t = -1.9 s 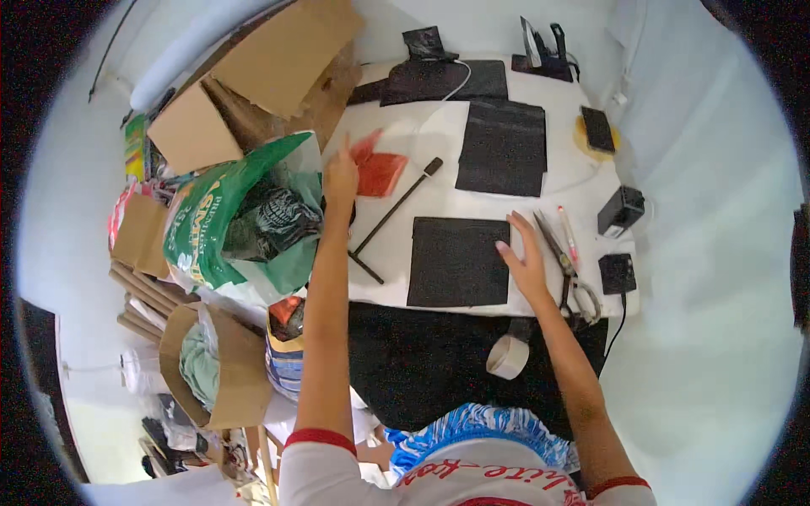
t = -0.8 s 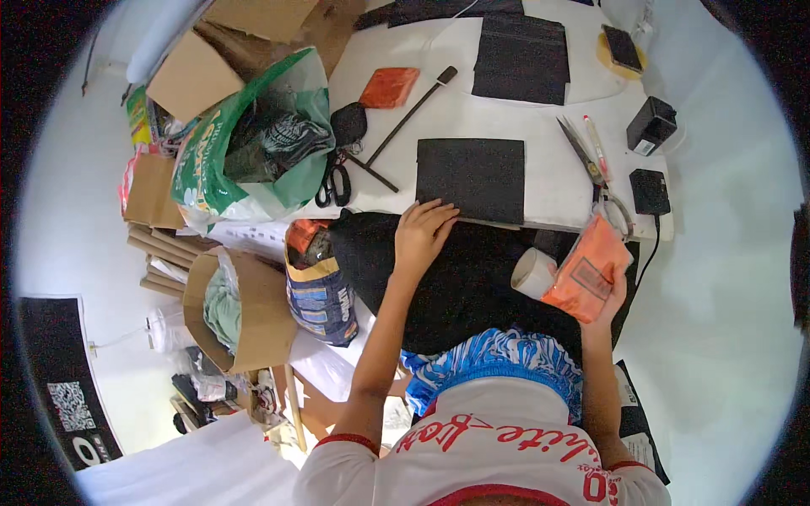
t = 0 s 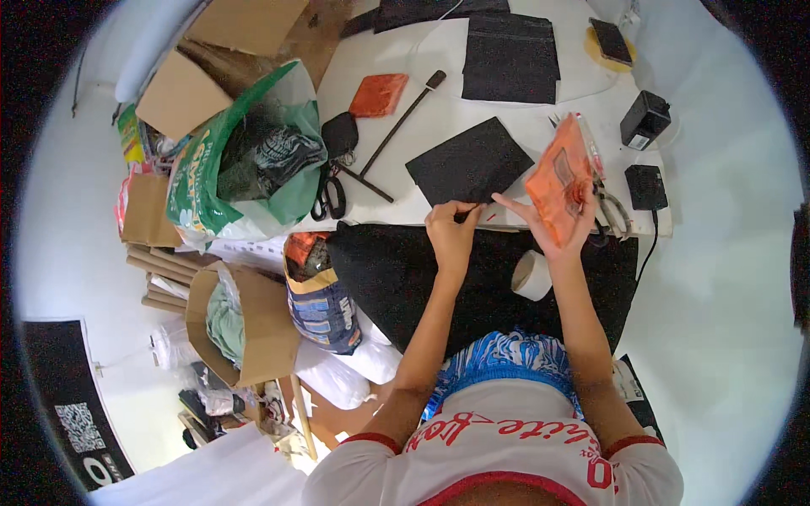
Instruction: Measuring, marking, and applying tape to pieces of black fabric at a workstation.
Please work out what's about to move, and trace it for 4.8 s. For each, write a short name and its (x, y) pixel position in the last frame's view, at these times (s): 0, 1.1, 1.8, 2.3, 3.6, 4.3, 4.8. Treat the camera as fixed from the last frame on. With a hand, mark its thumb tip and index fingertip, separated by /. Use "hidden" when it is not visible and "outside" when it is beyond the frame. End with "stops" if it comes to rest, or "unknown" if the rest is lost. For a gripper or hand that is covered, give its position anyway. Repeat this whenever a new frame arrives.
orange plastic-wrapped packet: (561, 180) (552, 177) (505, 228) (511, 211) hidden hidden hidden
black plastic mailer bag: (468, 164) (463, 169) (449, 184) (462, 192) (453, 179) (436, 275) (408, 319)
left hand: (478, 209)/(468, 207) (461, 191)/(457, 190) (466, 202)/(458, 188) (487, 210)/(480, 197) (458, 249)/(486, 220) (320, 263)/(340, 233) (346, 318)/(360, 303)
right hand: (590, 186)/(560, 151) (591, 188)/(571, 169) (521, 226)/(508, 214) (521, 207)/(520, 194) (497, 196)/(482, 186) (467, 237)/(451, 233) (429, 271)/(419, 277)

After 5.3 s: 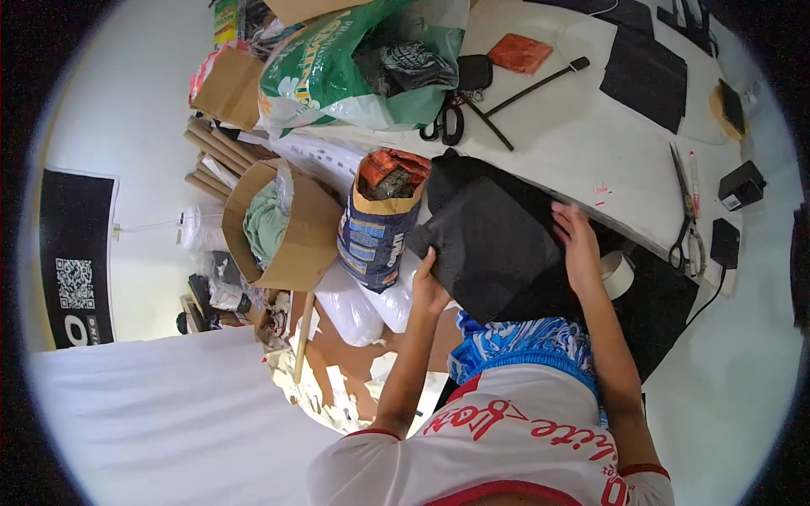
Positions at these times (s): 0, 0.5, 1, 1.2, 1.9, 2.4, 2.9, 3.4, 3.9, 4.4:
black plastic mailer bag: (486, 250) (474, 223) (484, 233) (472, 244) (488, 237) (505, 231) (568, 190) (614, 165) (613, 162) (606, 169)
left hand: (434, 248)/(451, 238) (410, 234)/(435, 212) (413, 251)/(445, 224) (389, 266)/(424, 241) (428, 244)/(445, 234) (450, 220)/(461, 220) (516, 158)/(521, 163) (571, 121)/(570, 134) (563, 124)/(575, 125) (555, 140)/(568, 141)
right hand: (574, 209)/(554, 204) (533, 269)/(538, 243) (523, 234)/(519, 223) (510, 223)/(524, 236) (522, 244)/(519, 221) (526, 209)/(522, 204) (594, 174)/(593, 165) (652, 144)/(640, 139) (667, 158)/(640, 146) (660, 165)/(640, 159)

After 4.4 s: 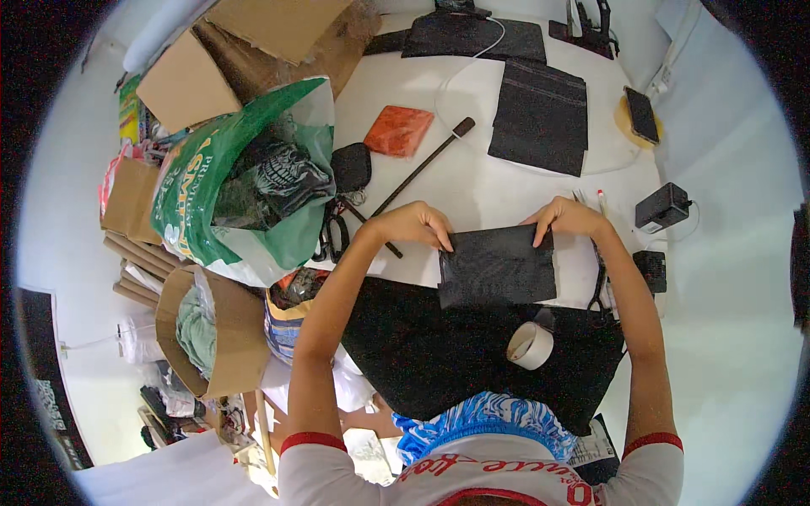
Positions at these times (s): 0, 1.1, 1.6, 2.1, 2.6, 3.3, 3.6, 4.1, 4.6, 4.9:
black plastic mailer bag: (496, 267) (487, 255) (485, 238) (489, 240) (487, 242) (485, 245) (489, 244) (505, 246) stops
T-handle socket wrench: (414, 175) (414, 175) (414, 175) (414, 175) (414, 175) (455, 145) (472, 148) (479, 152) stops
left hand: (436, 250)/(451, 248) (456, 228)/(444, 208) (447, 211)/(440, 191) (491, 244)/(482, 219) (483, 249)/(480, 225) (481, 249)/(479, 229) (483, 249)/(484, 229) (497, 250)/(497, 232) (537, 323)/(538, 315) (552, 308)/(556, 312)
right hand: (560, 239)/(535, 243) (503, 249)/(484, 225) (491, 223)/(485, 213) (501, 232)/(494, 218) (372, 230)/(378, 211) (454, 201)/(440, 191) (487, 211)/(476, 203) (508, 214)/(501, 199) (575, 363)/(576, 351) (549, 359)/(546, 350)

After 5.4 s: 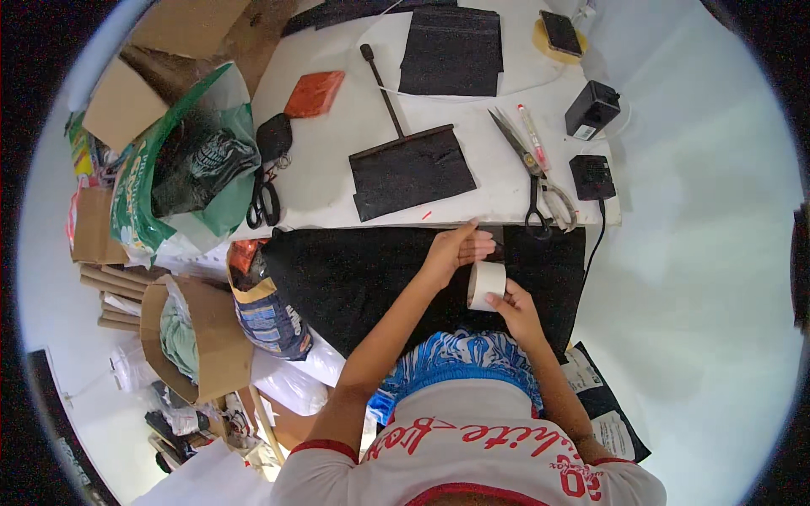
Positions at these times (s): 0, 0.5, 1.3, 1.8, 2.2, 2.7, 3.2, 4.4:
roll of clear tape: (486, 286) (491, 289) (489, 328) (478, 328) (483, 330) (496, 338) (471, 329) (469, 336)
left hand: (473, 221)/(487, 236) (470, 205)/(484, 235) (467, 235)/(479, 222) (446, 230)/(457, 196) (438, 165)/(453, 139) (483, 144)/(505, 119) (490, 136)/(518, 122) (516, 165)/(536, 139)
right hand: (487, 296)/(485, 283) (496, 290)/(492, 282) (492, 337)/(490, 328) (483, 333)/(485, 332) (510, 344)/(503, 319) (562, 303)/(545, 324) (497, 300)/(493, 305) (542, 225)/(553, 199)

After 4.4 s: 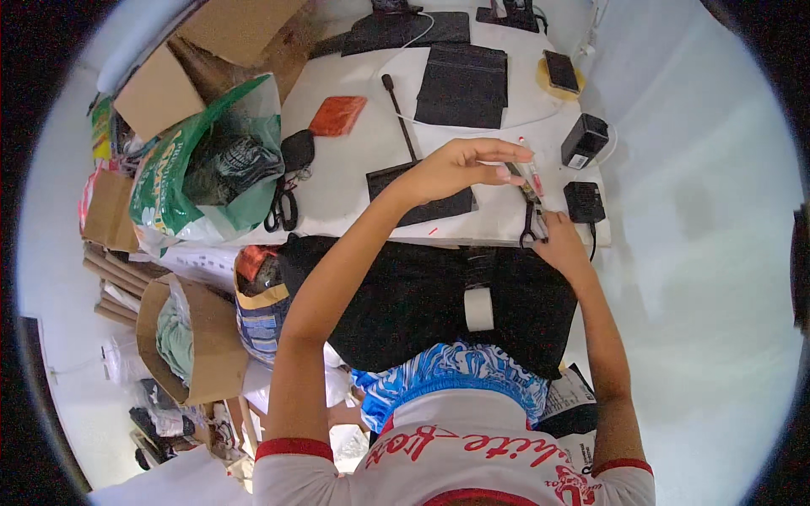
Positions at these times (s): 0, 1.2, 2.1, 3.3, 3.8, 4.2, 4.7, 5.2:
large tailor's scissors: (532, 206) (555, 270) (534, 267) (507, 346) (500, 345) stops
left hand: (509, 174)/(526, 156) (475, 180)/(498, 163) (455, 166)/(478, 148) (467, 179)/(490, 161) (423, 182)/(429, 136) (370, 211)/(370, 186) (335, 201)/(316, 184) (352, 210)/(375, 201)
right hand: (536, 240)/(546, 217) (591, 324)/(593, 273) (567, 303)/(567, 271) (550, 371)/(541, 342) (498, 227)/(474, 208) (461, 198)/(463, 201) (401, 188)/(404, 181) (421, 160)/(427, 153)

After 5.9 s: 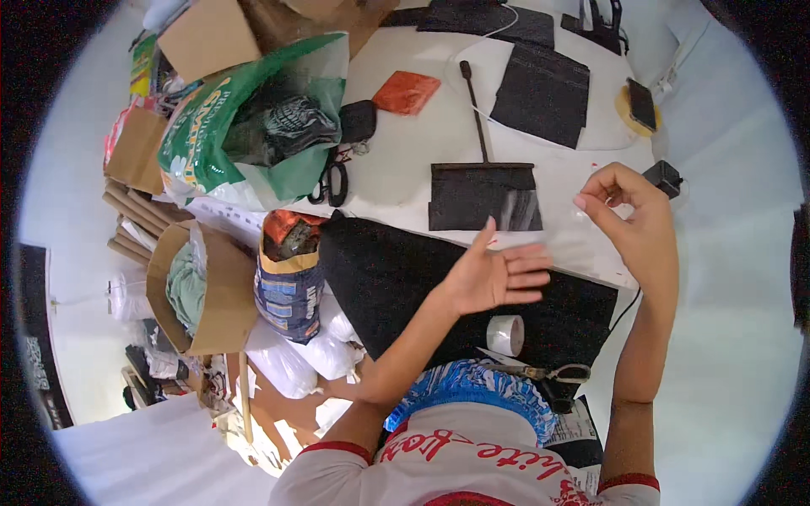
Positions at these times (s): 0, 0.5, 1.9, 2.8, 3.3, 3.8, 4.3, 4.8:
left hand: (495, 220)/(543, 250) (502, 221)/(535, 243) (519, 284)/(529, 263) (500, 262)/(507, 243) (499, 262)/(505, 246) (498, 248)/(500, 236) (491, 226)/(496, 219) (453, 226)/(462, 217)
right hand: (585, 199)/(592, 198) (578, 274)/(580, 268) (577, 341)/(578, 321) (572, 344)/(569, 320) (569, 345)/(567, 321) (554, 354)/(553, 329) (542, 337)/(541, 317) (569, 351)/(570, 331)

